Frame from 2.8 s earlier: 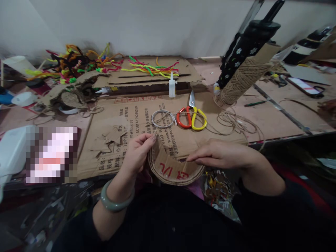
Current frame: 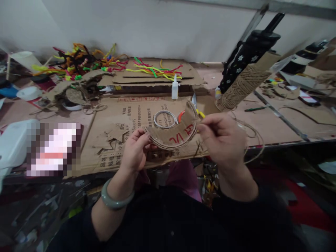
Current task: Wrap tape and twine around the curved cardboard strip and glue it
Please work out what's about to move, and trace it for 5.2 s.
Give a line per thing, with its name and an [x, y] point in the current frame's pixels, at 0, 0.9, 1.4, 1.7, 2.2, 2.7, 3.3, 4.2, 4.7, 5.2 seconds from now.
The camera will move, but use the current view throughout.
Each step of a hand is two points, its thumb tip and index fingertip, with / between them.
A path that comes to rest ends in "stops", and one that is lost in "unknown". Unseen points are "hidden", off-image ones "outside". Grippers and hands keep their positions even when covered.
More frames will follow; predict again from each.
crescent-shaped cardboard piece: [176, 136] [178, 127] [178, 129] [178, 129] [179, 129] [179, 131] [180, 131] [180, 131] [178, 131] [175, 134]
loose length of jute twine: [243, 131] [233, 129] [234, 129] [234, 129] [234, 129] [235, 129] stops
right hand: [200, 124]/[200, 125] [160, 137]/[160, 138] [159, 140]/[156, 137] [160, 141]/[155, 137] [159, 142]/[156, 138] [160, 144]/[154, 138] [160, 145]/[156, 139] [167, 146]/[163, 142] [164, 147]/[162, 144] [169, 151]/[163, 145]

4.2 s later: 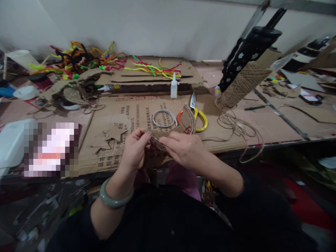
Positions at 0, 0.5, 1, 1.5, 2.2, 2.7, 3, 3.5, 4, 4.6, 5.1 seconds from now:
crescent-shaped cardboard piece: [178, 130] [177, 131] [173, 133] [171, 131] [168, 135] [165, 132] [164, 134] [165, 134] [164, 133] [162, 133] [161, 130]
left hand: [156, 132]/[148, 136] [155, 132]/[148, 136] [154, 131]/[149, 135] [160, 137]/[157, 136] [158, 134]/[156, 135] [160, 136]/[157, 137] [160, 137]/[155, 141] stops
right hand: [165, 145]/[161, 141] [163, 147]/[160, 144] [167, 150]/[161, 144] [166, 149]/[161, 142] [170, 152]/[165, 147] [164, 147]/[160, 142] [169, 152]/[166, 146] [168, 156]/[163, 148] [168, 154]/[163, 147] [166, 152]/[162, 145] [168, 149]/[163, 147]

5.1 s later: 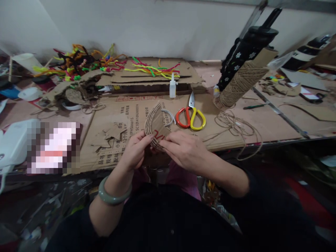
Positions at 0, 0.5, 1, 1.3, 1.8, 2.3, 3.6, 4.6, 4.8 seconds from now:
crescent-shaped cardboard piece: [159, 129] [158, 127] [157, 127] [155, 123] [155, 125] [154, 123] [152, 122] stops
loose length of jute twine: [233, 125] [233, 126] [232, 126] [232, 127] [231, 126] [231, 127] [228, 129] stops
right hand: [165, 147]/[161, 145] [165, 146]/[160, 146] [162, 152]/[158, 145] [159, 145]/[157, 140] [166, 144]/[162, 144] [164, 147]/[160, 142] [168, 145]/[164, 145] [164, 150]/[164, 146] [170, 148]/[168, 148]

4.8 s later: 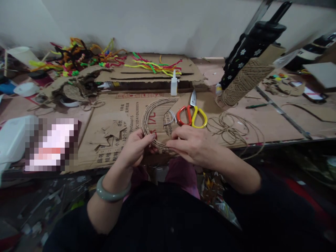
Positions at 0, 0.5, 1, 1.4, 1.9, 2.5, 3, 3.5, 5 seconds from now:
crescent-shaped cardboard piece: [152, 118] [151, 118] [147, 114] [147, 113] [146, 113] [144, 113] [139, 108] [139, 109] [125, 107]
loose length of jute twine: [230, 129] [231, 130] [231, 130] [230, 130] [230, 129] [235, 130] [239, 129] [237, 130] [236, 130]
left hand: [161, 135]/[156, 136] [157, 132]/[153, 134] [159, 135]/[153, 134] [158, 135]/[153, 135] [159, 134]/[156, 135] [165, 138]/[162, 137] [171, 140]/[168, 137] [170, 139]/[167, 139] [165, 136]/[163, 138]
right hand: [171, 147]/[169, 147] [167, 149]/[163, 144] [170, 134]/[164, 134] [164, 134]/[174, 144] [163, 137]/[169, 144] [167, 137]/[173, 144] [169, 136]/[170, 143] [175, 135]/[172, 138] [177, 144]/[170, 145]

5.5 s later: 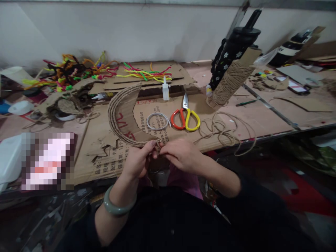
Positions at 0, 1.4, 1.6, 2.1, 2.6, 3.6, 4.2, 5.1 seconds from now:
crescent-shaped cardboard piece: [120, 118] [111, 118] [114, 118] [116, 119] [117, 120] [113, 118] stops
small white glue bottle: [165, 90] [165, 90] [166, 91] [174, 96] [178, 126] [174, 129] [169, 130] [172, 133]
loose length of jute twine: [222, 130] [201, 129] [191, 135] [202, 127] [214, 138] [207, 127] [215, 129] [229, 133]
left hand: [158, 140]/[158, 147] [152, 138]/[153, 141] [153, 138]/[154, 141] [154, 138]/[154, 140] [154, 138]/[155, 141] stops
right hand: [163, 154]/[160, 156] [171, 97]/[172, 96] [165, 95]/[171, 95] [173, 105]/[174, 100] [186, 133]/[181, 120] [178, 136]/[173, 122] [167, 138]/[162, 123] [167, 138]/[169, 126]

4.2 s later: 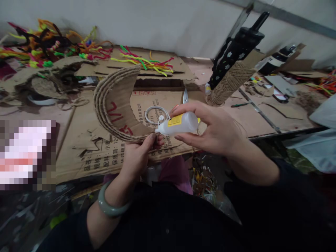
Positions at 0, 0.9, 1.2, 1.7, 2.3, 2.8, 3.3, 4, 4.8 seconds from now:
crescent-shaped cardboard piece: [110, 104] [110, 103] [112, 105] [112, 105] [111, 106] [114, 106] stops
small white glue bottle: [180, 125] [183, 128] [183, 129] [186, 128] [187, 129] [183, 131] [181, 131] [181, 129] [182, 127]
loose length of jute twine: [223, 127] [237, 132] [237, 131] [240, 131] [242, 132] [237, 131] [236, 130] [231, 130] [229, 132]
right hand: [175, 133]/[170, 117] [176, 133]/[177, 120] [175, 133]/[178, 121] [180, 135]/[183, 118] [177, 138]/[181, 120] [175, 138]/[179, 123] [172, 140]/[178, 127] [172, 139]/[176, 118] [174, 137]/[181, 117]

